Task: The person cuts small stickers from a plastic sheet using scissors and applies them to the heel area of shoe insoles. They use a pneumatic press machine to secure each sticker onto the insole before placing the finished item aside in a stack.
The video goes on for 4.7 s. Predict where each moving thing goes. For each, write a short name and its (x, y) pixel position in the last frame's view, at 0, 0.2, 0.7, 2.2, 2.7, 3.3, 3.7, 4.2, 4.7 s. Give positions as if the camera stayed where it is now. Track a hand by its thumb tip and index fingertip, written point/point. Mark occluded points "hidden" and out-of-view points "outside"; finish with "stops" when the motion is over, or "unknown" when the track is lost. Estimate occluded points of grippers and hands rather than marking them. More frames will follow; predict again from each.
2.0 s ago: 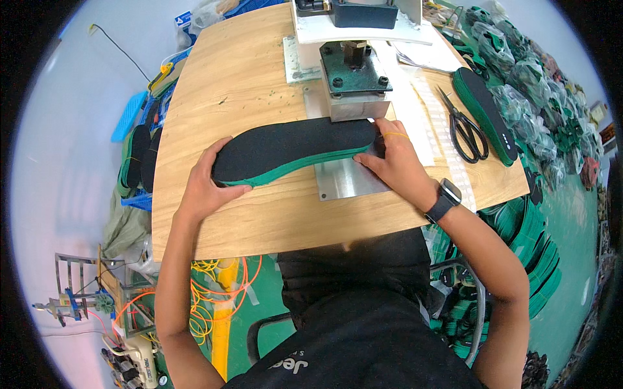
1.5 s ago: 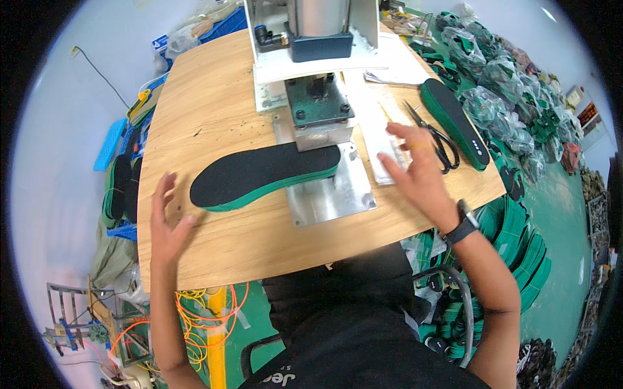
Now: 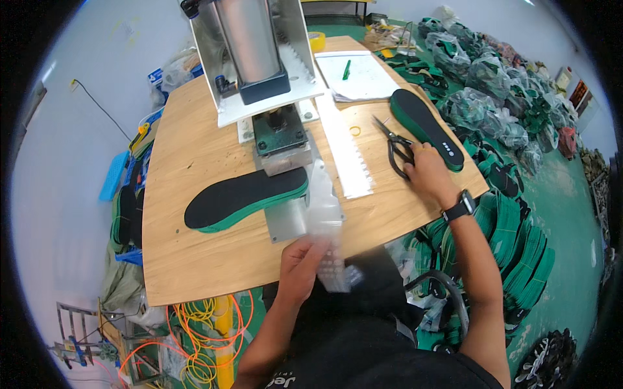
black scissors: (397, 146) (409, 163) (400, 271) (399, 142) stops
clear plastic sticker strip: (326, 224) (326, 228) (320, 239) (345, 272) (298, 254) (317, 220) (311, 219) (314, 223) (313, 226)
left hand: (321, 241)/(330, 242) (323, 255)/(330, 250) (317, 250)/(322, 252) (331, 256)/(340, 255) (286, 239)/(289, 235) (261, 209)/(247, 175) (259, 208)/(247, 176) (262, 208)/(248, 175) (255, 205)/(250, 180)
right hand: (408, 166)/(415, 154) (411, 175)/(416, 145) (410, 308)/(383, 264) (379, 211)/(382, 181) (300, 256)/(302, 263) (313, 203)/(307, 215) (302, 192)/(300, 204) stops

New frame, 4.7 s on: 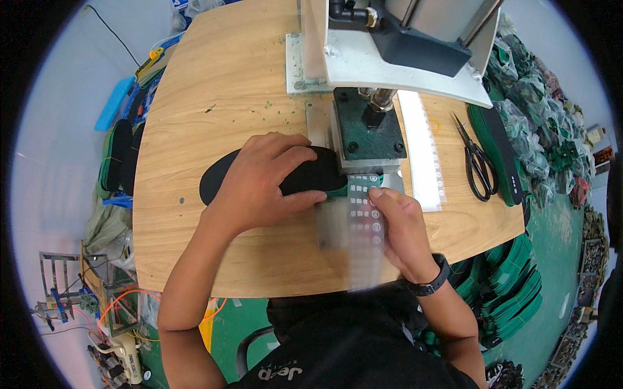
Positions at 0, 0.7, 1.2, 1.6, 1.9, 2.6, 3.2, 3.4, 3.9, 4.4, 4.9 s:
left hand: (308, 193)/(309, 157) (275, 174)/(269, 172) (306, 194)/(300, 161) (297, 181)/(298, 149) (266, 157)/(271, 148) (306, 186)/(299, 144) (272, 164)/(273, 160) (261, 157)/(263, 162) (270, 160)/(263, 171) (283, 173)/(280, 164) (309, 196)/(305, 143)
right hand: (376, 192)/(368, 207) (373, 187)/(368, 206) (373, 187)/(367, 205) (388, 204)/(379, 216) (385, 205)/(377, 218) (372, 190)/(369, 204) (383, 206)/(375, 220) (375, 192)/(369, 211) (369, 183)/(366, 206) (368, 184)/(363, 206) (371, 197)/(365, 210)

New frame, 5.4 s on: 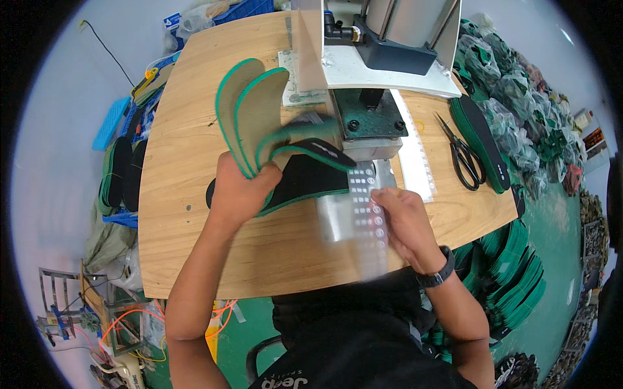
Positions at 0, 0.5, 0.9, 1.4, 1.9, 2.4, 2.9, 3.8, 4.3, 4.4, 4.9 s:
clear plastic sticker strip: (369, 219) (360, 218) (357, 223) (361, 222) (361, 219) (360, 223) (379, 219) (360, 225) (370, 222) (378, 223) (358, 221)
left hand: (270, 167)/(281, 141) (272, 168)/(270, 168) (282, 173)/(279, 158) (303, 192)/(298, 139) (267, 164)/(271, 151) (285, 176)/(280, 151) (300, 193)/(290, 135) (276, 170)/(271, 151) (299, 192)/(292, 148) (297, 186)/(291, 152) (270, 169)/(264, 155)
right hand: (377, 191)/(372, 205) (367, 188)/(367, 208) (364, 190)/(366, 212) (372, 192)/(368, 212) (364, 187)/(364, 208) (363, 185)/(361, 209) (383, 193)/(379, 206) (360, 184)/(359, 208) (377, 190)/(373, 207) (382, 194)/(377, 211) (358, 187)/(357, 206)

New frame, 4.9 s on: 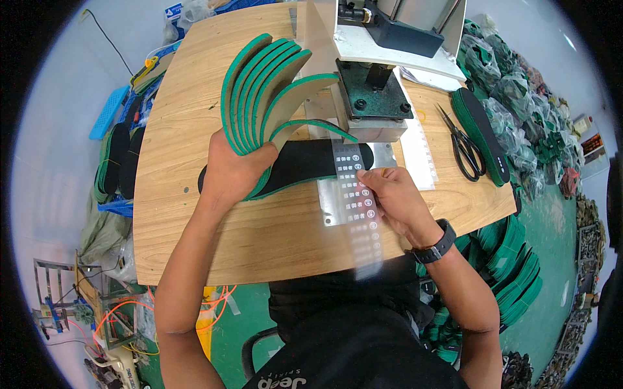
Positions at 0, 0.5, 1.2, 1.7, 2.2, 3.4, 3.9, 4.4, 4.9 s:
stack of black and green insoles: (282, 158) (297, 155) (285, 159) (283, 158) (292, 153) (270, 156) (268, 150) (267, 144) (270, 145)
clear plastic sticker strip: (359, 206) (357, 213) (360, 212) (357, 215) (355, 221) (352, 215) (351, 223) (353, 214) (357, 221)
left hand: (272, 149)/(266, 135) (296, 172)/(282, 116) (274, 158)/(271, 129) (273, 151)/(268, 134) (291, 177)/(271, 115) (259, 157)/(255, 126) (260, 157)/(253, 122) (266, 154)/(264, 120) (268, 158)/(269, 121)
right hand: (360, 172)/(359, 191) (365, 172)/(366, 197) (368, 175)/(370, 193) (362, 174)/(364, 195) (361, 174)/(366, 197) (358, 177)/(366, 200) (358, 182)/(363, 205) (365, 179)/(368, 202) (363, 181)/(371, 204)

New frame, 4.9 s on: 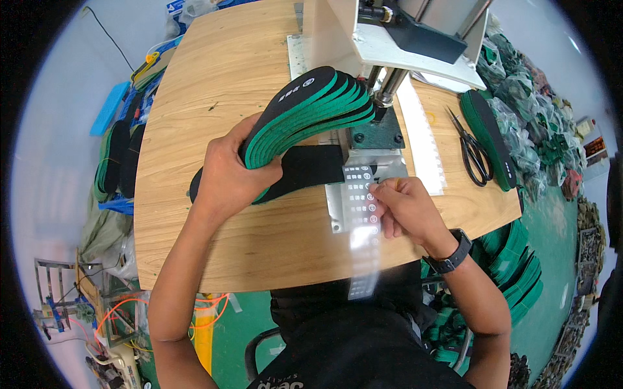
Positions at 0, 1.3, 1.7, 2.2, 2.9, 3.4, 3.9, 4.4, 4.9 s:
stack of black and green insoles: (276, 148) (230, 184) (241, 230) (181, 315) (187, 217) outside (367, 373) (489, 225) (510, 233)
stack of black and green insoles: (489, 138) (489, 135) (559, 167) (177, 316) (196, 264) outside (408, 384) (484, 277) (502, 276)
clear plastic sticker strip: (363, 226) (453, 174) stops
yellow rubber band: hidden hidden hidden hidden (233, 194) (266, 363) (404, 308) (495, 239) (501, 290)
left hand: (274, 162)/(274, 122) (208, 235)/(192, 187) (190, 261)/(199, 222) (200, 304)/(144, 266) (194, 283)/(131, 207) (218, 312)/(229, 290) (403, 275)/(402, 277) (465, 271)/(457, 270) (460, 357)/(459, 351)
right hand: (371, 186)/(379, 209) (480, 140)/(491, 129) (558, 160)/(525, 148) (250, 383)/(186, 273) (240, 263)/(187, 179) outside/(204, 370) (429, 387)/(367, 340) (465, 289)/(506, 223) (482, 275)/(527, 232)

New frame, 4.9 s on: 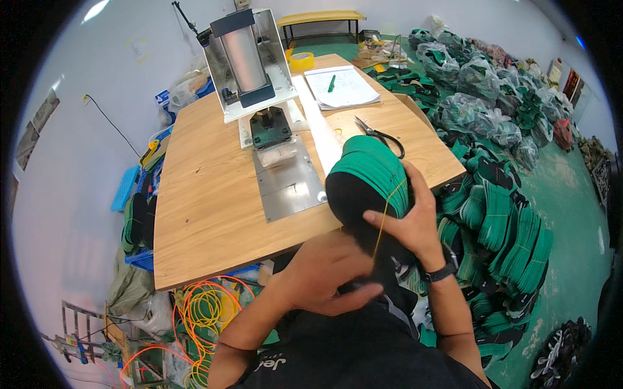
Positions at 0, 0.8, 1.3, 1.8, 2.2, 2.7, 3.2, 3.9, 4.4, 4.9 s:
stack of black and green insoles: (375, 167) (472, 174) (508, 53) hidden hidden hidden hidden hidden hidden hidden
stack of black and green insoles: (362, 194) (493, 201) (509, 67) hidden hidden hidden hidden hidden hidden hidden
banded bundle of green insoles: (134, 222) (134, 222) (134, 222) (134, 222) (134, 222) (137, 217) (132, 205) (187, 232) (187, 234) (191, 226)
yellow rubber band: (386, 212) (455, 224) hidden hidden hidden hidden hidden hidden hidden hidden
left hand: (374, 288)/(360, 276) (444, 260)/(447, 177) (203, 215)/(214, 213) (130, 265)/(126, 262) (142, 241)/(132, 239) (134, 217)/(121, 219) (133, 211)/(117, 200) (174, 240)/(155, 222) (182, 237)/(161, 215) (189, 233)/(165, 212)
right hand: (369, 210)/(401, 161) (471, 235)/(469, 210) (483, 31)/(526, 37) (413, 95)/(416, 66) (328, 214)/(336, 184) (325, 215)/(327, 195) (319, 221)/(318, 202) (194, 237)/(215, 200) (197, 251)/(208, 212) (198, 239)/(199, 195)

